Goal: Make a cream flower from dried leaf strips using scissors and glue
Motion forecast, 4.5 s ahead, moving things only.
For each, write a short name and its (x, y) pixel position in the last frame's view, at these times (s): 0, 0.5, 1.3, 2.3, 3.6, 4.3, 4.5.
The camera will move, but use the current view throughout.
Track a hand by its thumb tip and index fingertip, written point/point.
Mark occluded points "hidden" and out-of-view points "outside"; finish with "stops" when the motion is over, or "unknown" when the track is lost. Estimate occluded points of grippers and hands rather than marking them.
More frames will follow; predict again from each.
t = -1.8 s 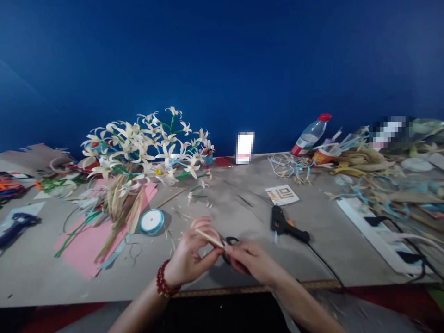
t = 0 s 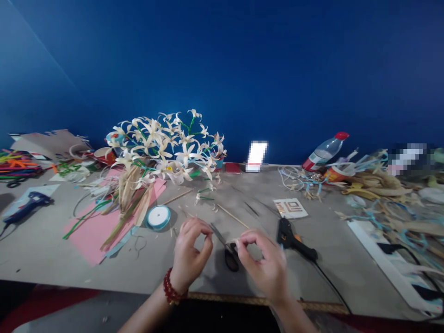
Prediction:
small cream leaf petal: (236, 242) (238, 240) (243, 237) (252, 240) (235, 242) (237, 241) (245, 233)
left hand: (209, 235)/(215, 237) (214, 235)/(219, 240) (222, 237)/(227, 236) (217, 228)/(222, 232) (230, 243)/(233, 251) (227, 246)/(231, 254) (227, 245)/(230, 255)
right hand: (241, 241)/(240, 249) (246, 240)/(245, 246) (249, 239)/(248, 244) (255, 239)/(254, 245) (242, 240)/(238, 244) (244, 238)/(242, 244) (251, 238)/(246, 235)

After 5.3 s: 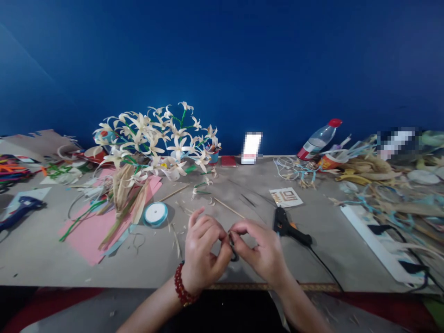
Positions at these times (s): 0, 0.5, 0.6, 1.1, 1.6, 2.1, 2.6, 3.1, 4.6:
left hand: (224, 237)/(227, 246) (220, 236)/(223, 245) (218, 237)/(221, 246) (226, 238)/(224, 244) (226, 234)/(226, 239) (229, 240)/(227, 244) (228, 240)/(226, 247) (222, 239)/(229, 237) (212, 235)/(216, 233)
right hand: (234, 233)/(232, 239) (234, 233)/(230, 233) (237, 228)/(233, 232) (234, 239)/(227, 239) (234, 224)/(231, 234) (239, 241)/(229, 239) (240, 240)/(233, 237) (238, 235)/(231, 236) (246, 242)/(241, 236)

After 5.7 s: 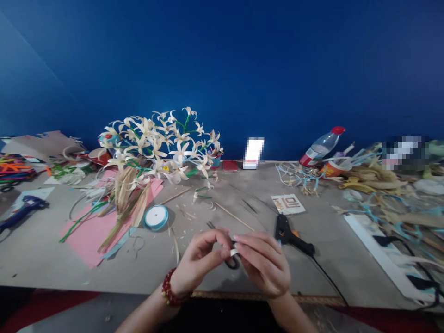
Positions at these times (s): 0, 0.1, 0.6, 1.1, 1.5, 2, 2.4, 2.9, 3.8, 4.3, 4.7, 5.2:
small cream leaf petal: (233, 252) (233, 250) (234, 256) (208, 213) (212, 206) stops
left hand: (229, 249)/(228, 256) (229, 249)/(227, 257) (230, 257)/(225, 261) (205, 215)/(207, 218) (206, 205)/(208, 207) (205, 207)/(206, 208) (190, 203)/(191, 202) (141, 225)/(142, 223) (170, 250)/(180, 247) (187, 222)/(193, 212) (179, 258)/(187, 245) (194, 291)/(192, 243)
right hand: (245, 255)/(236, 248) (243, 252)/(237, 245) (255, 241)/(249, 240) (244, 238)/(238, 237) (244, 252)/(237, 250) (247, 250)/(240, 249) (245, 251)/(239, 249) (237, 254)/(235, 245) (235, 251)/(232, 243) stops

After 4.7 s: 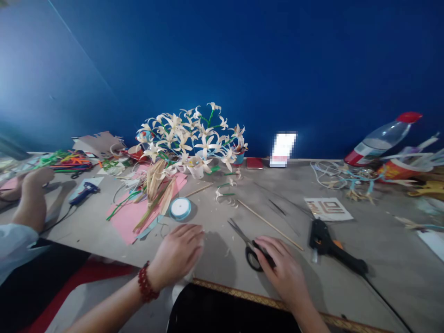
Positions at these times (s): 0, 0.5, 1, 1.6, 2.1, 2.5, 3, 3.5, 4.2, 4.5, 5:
long thin dried leaf strip: hidden hidden hidden (140, 237) (185, 242) (235, 247) (239, 238) (246, 250) (249, 270) (252, 272) (269, 265)
light blue ribbon piece: (148, 228) (148, 228) (148, 228) (145, 222) (151, 219) stops
left hand: (200, 249)/(208, 238) (214, 284)/(212, 236) (204, 263)/(199, 226) (146, 232)/(144, 230) (76, 230)/(76, 238) (227, 244)/(226, 250) (228, 233)/(228, 237) (229, 246)/(228, 249) (233, 258)/(232, 265) (234, 264)/(236, 272) (233, 270)/(233, 279)
right hand: (259, 250)/(255, 243) (259, 249)/(256, 244) (260, 250)/(257, 245) (260, 252)/(257, 244) (261, 250)/(257, 244) (253, 256)/(249, 241) (246, 245)/(247, 250) (258, 257)/(255, 279) (258, 273)/(248, 257) (254, 268)/(242, 249) (270, 270)/(256, 244)

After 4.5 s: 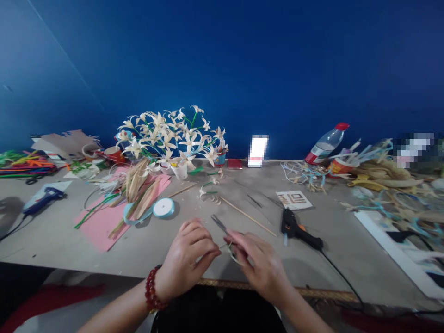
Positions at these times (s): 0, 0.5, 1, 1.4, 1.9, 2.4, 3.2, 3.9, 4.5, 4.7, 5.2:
long thin dried leaf strip: (234, 254) (248, 245) (251, 254) (234, 259) (235, 243) (238, 259) (240, 249) (237, 248) (232, 239) (227, 245) (222, 258)
thin dark thread: hidden hidden hidden hidden hidden (219, 250) (218, 253) (212, 240) hidden hidden hidden
left hand: (218, 250)/(219, 257) (216, 255)/(217, 263) (216, 253)/(217, 258) (209, 246)/(211, 248) (208, 242)/(213, 241) (200, 237)/(209, 239) (199, 240)/(205, 246) (196, 233)/(199, 240) (208, 242)/(211, 237) (214, 241)/(220, 238) (216, 247)/(221, 254)
right hand: (235, 251)/(224, 235) (248, 248)/(236, 229) (249, 246)/(236, 230) (235, 263)/(236, 266) (236, 243)/(238, 258) (238, 269)/(246, 271) (237, 251)/(252, 292) (234, 250)/(233, 284) (234, 241)/(225, 262) (226, 251)/(219, 276) (224, 255)/(219, 279)

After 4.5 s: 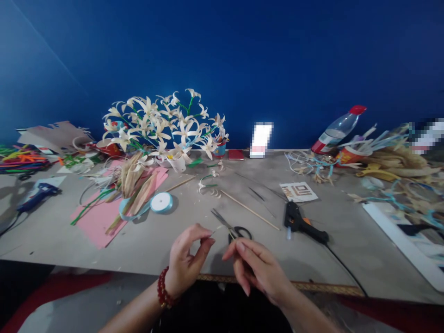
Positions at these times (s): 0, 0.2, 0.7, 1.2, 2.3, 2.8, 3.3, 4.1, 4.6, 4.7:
long thin dried leaf strip: (234, 237) (228, 243) (223, 257) (219, 252) (223, 248) (225, 249) (223, 247) (227, 249) (226, 246) (226, 245)
left hand: (208, 240)/(211, 235) (214, 239)/(221, 237) (216, 247)/(222, 253) (214, 243)/(225, 241) (220, 244)/(218, 249) (224, 251)/(224, 248) (226, 243)/(220, 246) (226, 244)/(223, 252) (224, 240)/(222, 248) (223, 239)/(221, 246)
right hand: (235, 240)/(226, 261) (227, 251)/(219, 275) (225, 255)/(219, 277) (221, 266)/(225, 279) (232, 251)/(226, 252) (231, 249)/(229, 255) (237, 257)/(224, 257) (235, 252)/(231, 260) (237, 252)/(228, 251) (237, 251)/(227, 248)

